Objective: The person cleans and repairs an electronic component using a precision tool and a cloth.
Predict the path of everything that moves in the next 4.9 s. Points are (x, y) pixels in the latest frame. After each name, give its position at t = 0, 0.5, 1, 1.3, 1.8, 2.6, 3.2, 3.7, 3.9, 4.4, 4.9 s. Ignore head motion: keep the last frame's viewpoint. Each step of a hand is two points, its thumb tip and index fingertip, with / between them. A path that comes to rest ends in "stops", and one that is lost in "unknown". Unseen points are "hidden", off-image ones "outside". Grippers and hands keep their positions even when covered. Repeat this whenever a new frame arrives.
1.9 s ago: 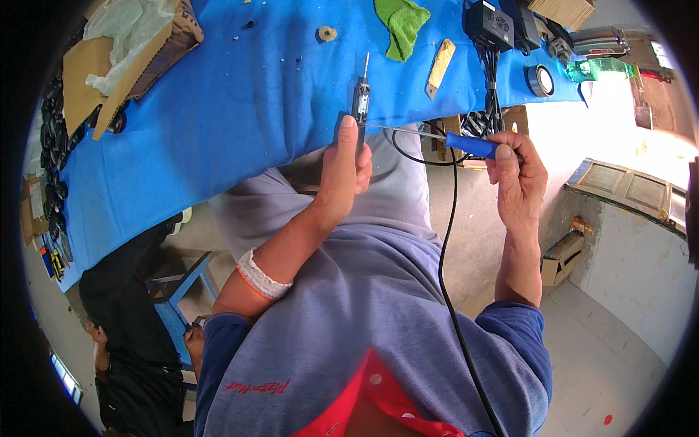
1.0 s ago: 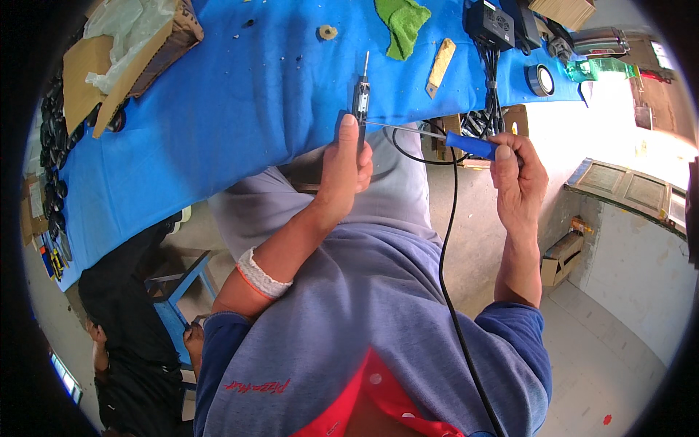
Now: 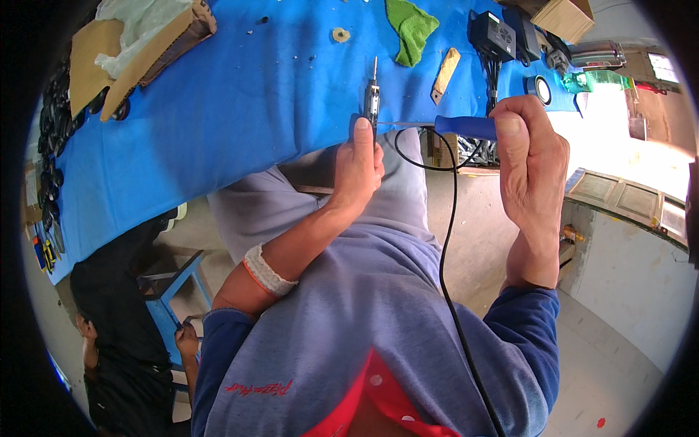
slim black electronic tool with metal tip: (372, 109) (371, 108) (369, 109) (368, 109) (369, 109) (367, 109) (369, 111) (346, 110) (343, 111) (345, 110) (350, 93)
blue-handled screwdriver: (443, 125) (441, 119) (439, 128) (440, 127) (435, 125) (434, 122) (459, 56) (378, 33) (373, 36) stops
green cloth: (411, 28) (411, 28) (411, 28) (411, 28) (411, 28) (411, 28) (411, 28) (411, 28) (409, 16) (449, 28) (349, 127)
right hand: (495, 113)/(500, 121) (487, 107)/(497, 107) (477, 134)/(489, 122) (482, 127)/(492, 125) (473, 123)/(495, 117) (478, 116)/(491, 112) (502, 78)/(492, 69) (404, 58)/(411, 47) (413, 48)/(421, 37) (460, 29)/(466, 25) (361, 127)/(358, 116)

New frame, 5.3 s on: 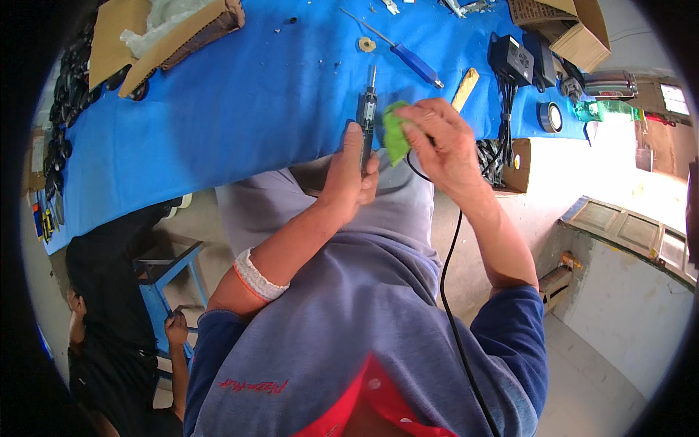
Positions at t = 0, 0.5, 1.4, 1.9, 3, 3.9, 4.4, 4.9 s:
slim black electronic tool with metal tip: (368, 118) (368, 118) (367, 106) (366, 118) (385, 125) (362, 153) (382, 142) (362, 136)
blue-handled screwdriver: (396, 49) (396, 49) (396, 49) (394, 51) (498, 149) (394, 166) (407, 162) (388, 174)
green cloth: (395, 131) (397, 141) (371, 140) (444, 49) (507, 80) (360, 106) (399, 80) (384, 94)
left hand: (351, 123)/(367, 165) (349, 124)/(365, 165) (348, 128)/(371, 157) (350, 126)/(366, 169) (368, 121)/(388, 162) (377, 149)/(386, 173) (401, 142)/(400, 108) (381, 150)/(396, 155)
right hand: (410, 130)/(403, 116) (407, 142)/(398, 129) (376, 146)/(369, 130) (444, 54)/(444, 45) (521, 60)/(514, 47) (400, 70)/(387, 80) (426, 52)/(424, 53) (409, 88)/(404, 75)

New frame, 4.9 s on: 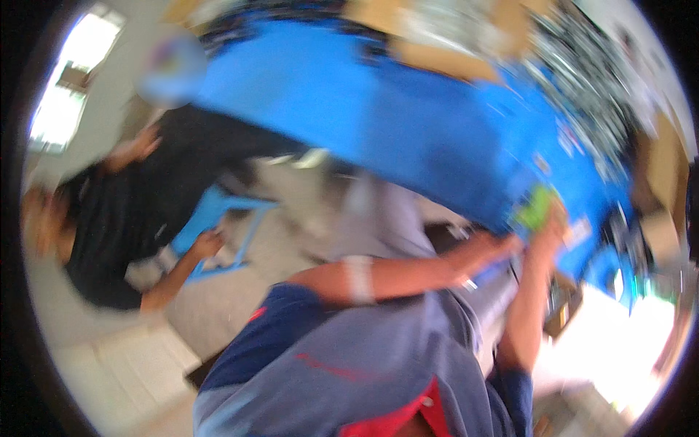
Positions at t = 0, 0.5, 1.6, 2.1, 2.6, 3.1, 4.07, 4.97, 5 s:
slim black electronic tool with metal tip: (509, 226) (510, 218) (521, 233) (511, 204) (509, 206) (511, 208) (492, 202) (496, 208) (497, 208)
blue-handled screwdriver: (502, 262) (491, 255) (506, 265) (508, 235) (512, 234) (500, 243) (569, 272) (534, 271) (532, 270)
green cloth: (535, 208) (551, 226) (546, 218) (592, 181) (584, 195) stops
left hand: (517, 243)/(519, 253) (504, 243)/(492, 261) (524, 253)/(516, 267) (517, 222)/(504, 245) (515, 218)/(516, 241) (509, 226)/(513, 243) (483, 200)/(486, 238) (487, 205)/(484, 239) (487, 207)/(484, 242)
right hand: (546, 212)/(547, 201) (567, 219)/(552, 215) (559, 217)/(549, 214) (588, 183)/(600, 181) (506, 248)/(524, 224) (462, 273)/(514, 231) (592, 309)/(591, 282) (564, 303)/(561, 286) (563, 304)/(560, 287)

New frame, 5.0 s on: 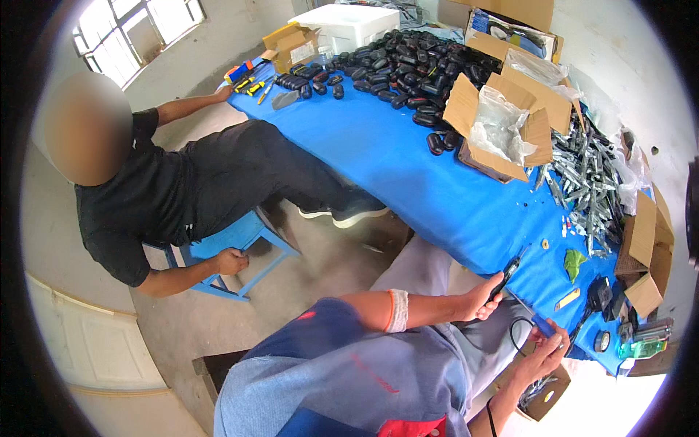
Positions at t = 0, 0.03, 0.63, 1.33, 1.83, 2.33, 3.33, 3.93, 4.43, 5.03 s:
slim black electronic tool with metal tip: (507, 274) (507, 275) (505, 286) (506, 303) (505, 306) (506, 307) (505, 330) (502, 327) (501, 326) (507, 307)
blue-handled screwdriver: (535, 318) (533, 317) (530, 338) (523, 365) (519, 363) (520, 362) (529, 373) (526, 363) (522, 365) (530, 350)
left hand: (500, 272)/(494, 299) (500, 274)/(494, 301) (494, 289)/(484, 317) (495, 300)/(481, 329) (493, 304)/(476, 331) (494, 308)/(477, 335) (498, 333)/(471, 348) (493, 329)/(470, 342) (485, 338)/(485, 335) (493, 322)/(491, 315)
right hand: (560, 336)/(557, 327) (559, 337)/(556, 328) (547, 365)/(550, 357) (538, 395)/(540, 386) (534, 395)/(537, 385) (537, 394)/(540, 384) (558, 388)/(549, 385) (560, 376)/(548, 377) (554, 376)/(544, 379) (561, 363)/(549, 369)

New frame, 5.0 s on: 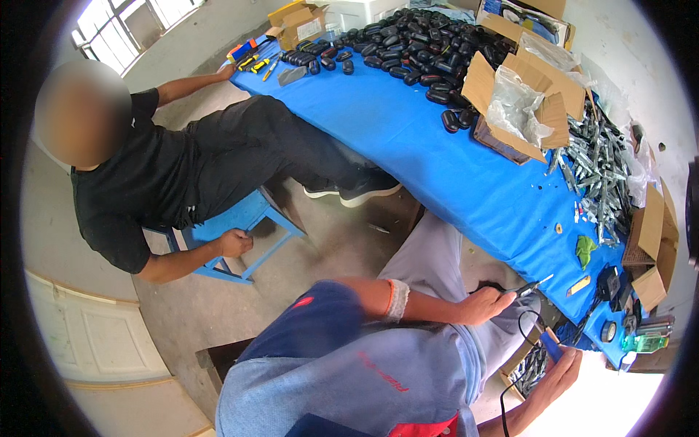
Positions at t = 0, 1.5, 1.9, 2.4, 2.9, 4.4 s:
slim black electronic tool with metal tip: (521, 292) (521, 250) stops
blue-handled screwdriver: (545, 336) (556, 262) stops
left hand: (506, 306)/(505, 299) (515, 253)/(496, 283) (516, 256)/(496, 282) (514, 255)/(496, 282) (511, 262)/(500, 275) (512, 255)/(492, 277)
right hand: (575, 350)/(562, 356) (587, 253)/(583, 267) (586, 256)/(582, 270) (587, 260)/(580, 270) (587, 264)/(582, 270) (577, 266)/(579, 273)

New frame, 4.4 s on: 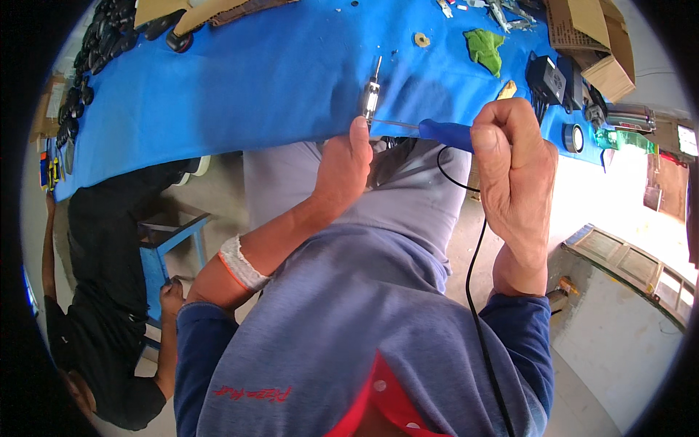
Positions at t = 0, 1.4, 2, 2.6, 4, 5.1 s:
blue-handled screwdriver: (427, 129) (437, 143) (445, 145) (443, 150) (447, 159) (454, 165)
right hand: (472, 123)/(485, 128) (486, 146)/(491, 148) (501, 144)/(500, 152) (492, 152)/(493, 157) (492, 175)/(491, 172) (495, 185)/(492, 179)

